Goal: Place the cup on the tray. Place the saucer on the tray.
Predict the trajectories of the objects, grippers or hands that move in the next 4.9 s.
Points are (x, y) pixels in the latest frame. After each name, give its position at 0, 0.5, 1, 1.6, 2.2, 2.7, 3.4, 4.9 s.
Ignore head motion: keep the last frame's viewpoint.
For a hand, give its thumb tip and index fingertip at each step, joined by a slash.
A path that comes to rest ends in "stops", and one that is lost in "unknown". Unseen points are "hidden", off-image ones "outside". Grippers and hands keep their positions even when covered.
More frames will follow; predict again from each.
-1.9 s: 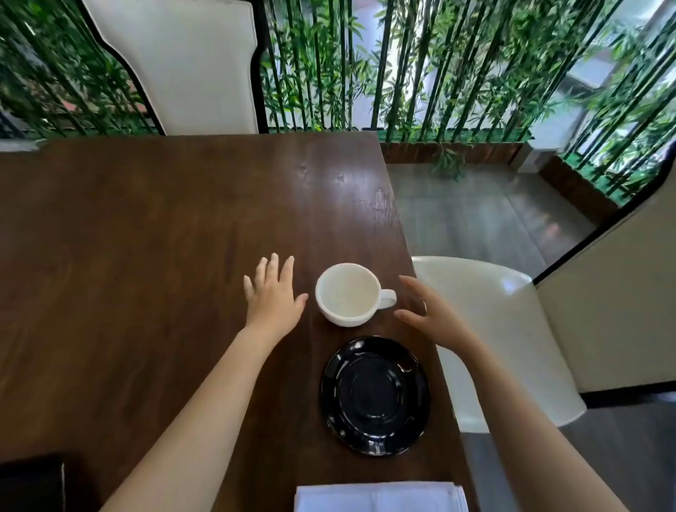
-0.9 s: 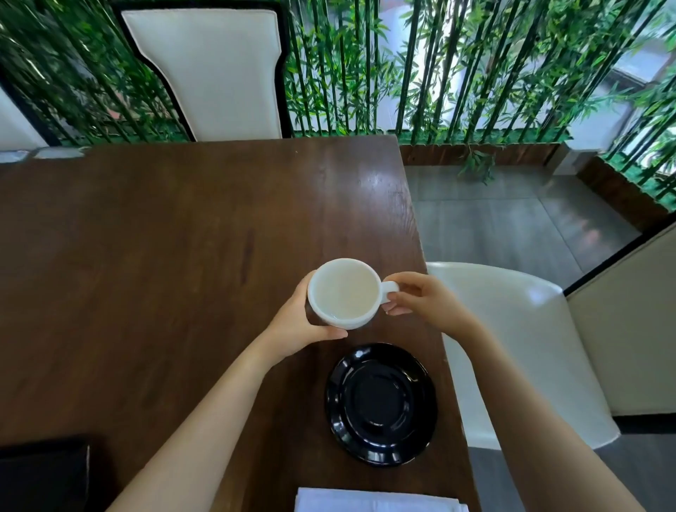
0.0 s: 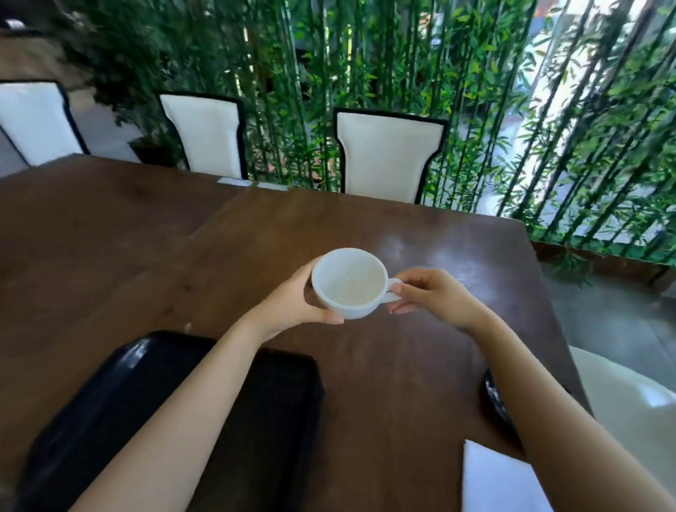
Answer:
white cup: (350, 283) (167, 324) (155, 357) (162, 363) stops
black saucer: (496, 399) (496, 399) (496, 399) (496, 399) (496, 399) (496, 399) (496, 399) (524, 401)
left hand: (347, 319)/(341, 258) (148, 367)/(144, 308) (144, 390)/(141, 343) (148, 396)/(149, 349) (129, 400)/(125, 360) (122, 412)/(109, 411) (403, 432)/(392, 403) (494, 392)/(491, 366)
right hand: (390, 286)/(384, 291) (207, 332)/(203, 334) (184, 360)/(185, 363) (191, 369)/(191, 372) (191, 382)/(205, 364) (228, 408)/(240, 382) (463, 456)/(455, 419) (555, 422)/(560, 382)

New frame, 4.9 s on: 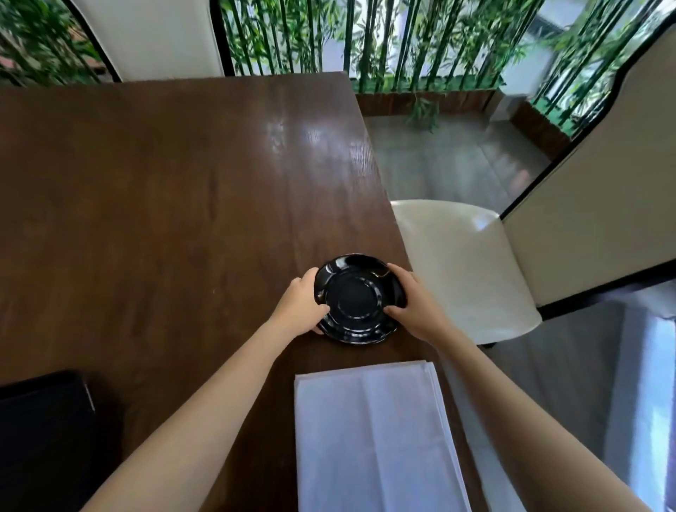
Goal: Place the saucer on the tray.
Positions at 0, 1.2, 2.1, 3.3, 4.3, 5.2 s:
black saucer: (358, 299) (326, 296) outside outside outside outside
left hand: (327, 303)/(322, 274) (266, 340)/(256, 259) outside outside outside outside
right hand: (386, 309)/(389, 265) (398, 316)/(376, 234) outside outside outside outside/(152, 454)

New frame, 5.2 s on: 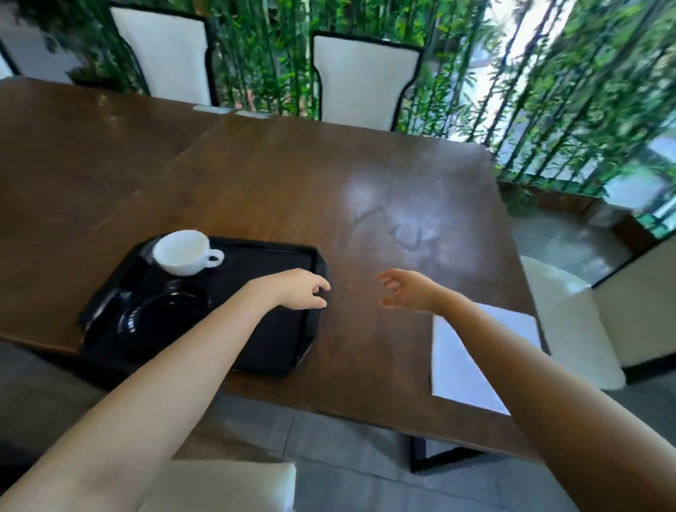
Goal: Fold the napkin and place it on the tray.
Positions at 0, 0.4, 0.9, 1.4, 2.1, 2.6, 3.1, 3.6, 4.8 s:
white cloth napkin: (481, 359) (481, 359) (481, 359) (475, 352) (509, 312) (486, 314) (449, 307) (447, 310) (465, 329)
left hand: (328, 301)/(331, 286) (447, 330)/(444, 310) (500, 410)/(489, 376) (496, 390)/(484, 377) (465, 302)/(467, 305) (477, 257)/(478, 261) (422, 253)/(423, 255) (445, 260)/(443, 249) (416, 372)/(434, 367)
right hand: (379, 303)/(380, 276) (499, 339)/(496, 317) (528, 409)/(520, 367) (536, 416)/(531, 412) (582, 291)/(623, 312) (582, 268)/(580, 283) (508, 261)/(523, 266) (502, 271)/(509, 272) (532, 380)/(524, 375)

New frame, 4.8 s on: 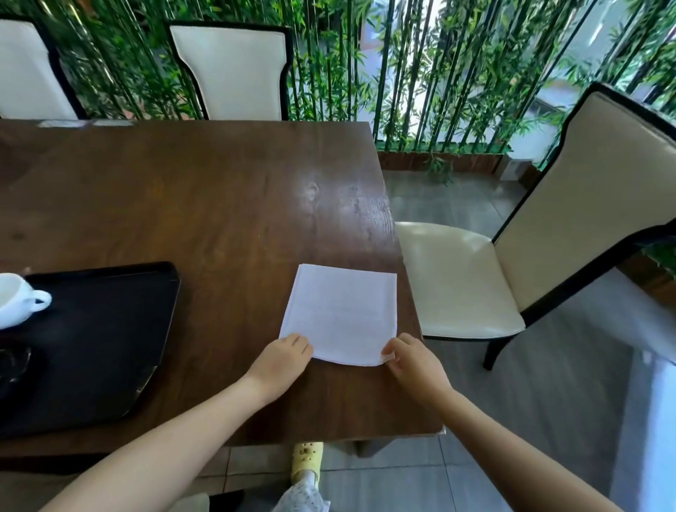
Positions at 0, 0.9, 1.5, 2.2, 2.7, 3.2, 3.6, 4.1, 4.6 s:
white cloth napkin: (342, 315) (346, 282) (347, 285) (345, 284) (349, 286) (345, 301) (348, 336) (342, 380) (338, 347)
left hand: (277, 375)/(294, 366) (310, 260)/(311, 266) (317, 259)/(310, 265) (333, 278)/(329, 257) (335, 275)/(340, 252) (347, 362)/(345, 340) (336, 412)/(336, 376) (325, 428)/(332, 421) (314, 321)/(320, 318)
right hand: (390, 355)/(386, 351) (392, 262)/(385, 270) (396, 270)/(397, 275) (345, 281)/(352, 262) (372, 302)/(382, 278) (370, 348)/(377, 332) (366, 407)/(372, 378) (369, 449)/(366, 435) (358, 328)/(359, 340)

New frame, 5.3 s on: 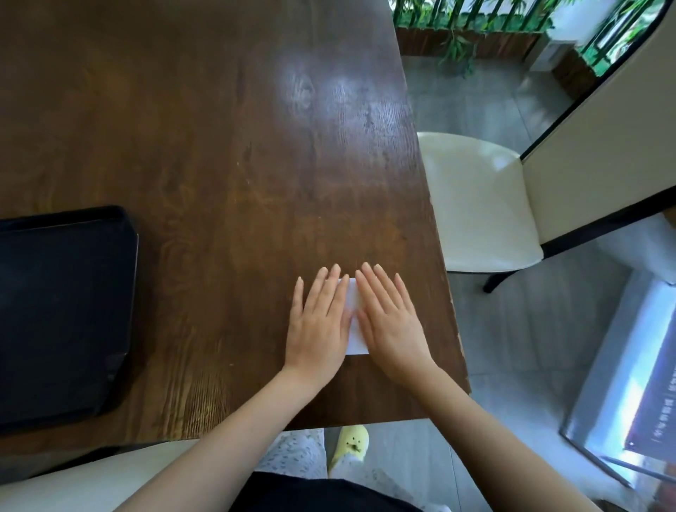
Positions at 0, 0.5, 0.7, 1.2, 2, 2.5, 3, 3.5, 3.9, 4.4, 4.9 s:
white cloth napkin: (353, 317) (354, 316) (353, 316) (346, 321) (358, 280) (138, 251) outside (29, 324) (29, 316) (36, 317) (20, 323)
left hand: (346, 305)/(342, 278) (347, 307)/(339, 275) (346, 307)/(340, 272) (318, 338)/(291, 317) (332, 276)/(330, 261) (32, 265)/(65, 248) outside outside/(6, 346) outside/(8, 347) outside/(2, 356) outside
right hand: (360, 303)/(360, 272) (354, 313)/(362, 273) (358, 308)/(360, 272) (370, 309)/(372, 288) (385, 276)/(378, 277) (163, 212)/(171, 215) (37, 273)/(47, 251) (76, 291)/(75, 293) (79, 280)/(72, 285) (75, 284)/(93, 275) outside/(39, 241)

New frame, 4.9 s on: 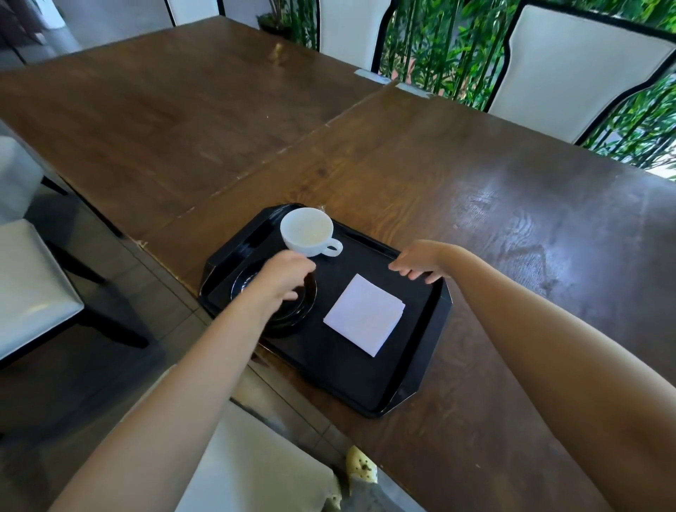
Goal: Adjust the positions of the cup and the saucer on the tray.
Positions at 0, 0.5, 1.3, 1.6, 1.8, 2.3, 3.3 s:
white cup: (307, 231) (307, 231) (321, 236) stops
left hand: (311, 263)/(313, 260) (280, 215)/(279, 210) (295, 224)/(303, 218) (280, 220)/(277, 214) (249, 259)/(244, 250) (238, 278)/(251, 264) (350, 336)/(362, 307)
right hand: (391, 265)/(398, 269) (343, 248)/(349, 239) (352, 248)/(350, 251) (357, 250)/(360, 244) (327, 278)/(330, 263) (307, 301)/(320, 268) (366, 322)/(371, 282)

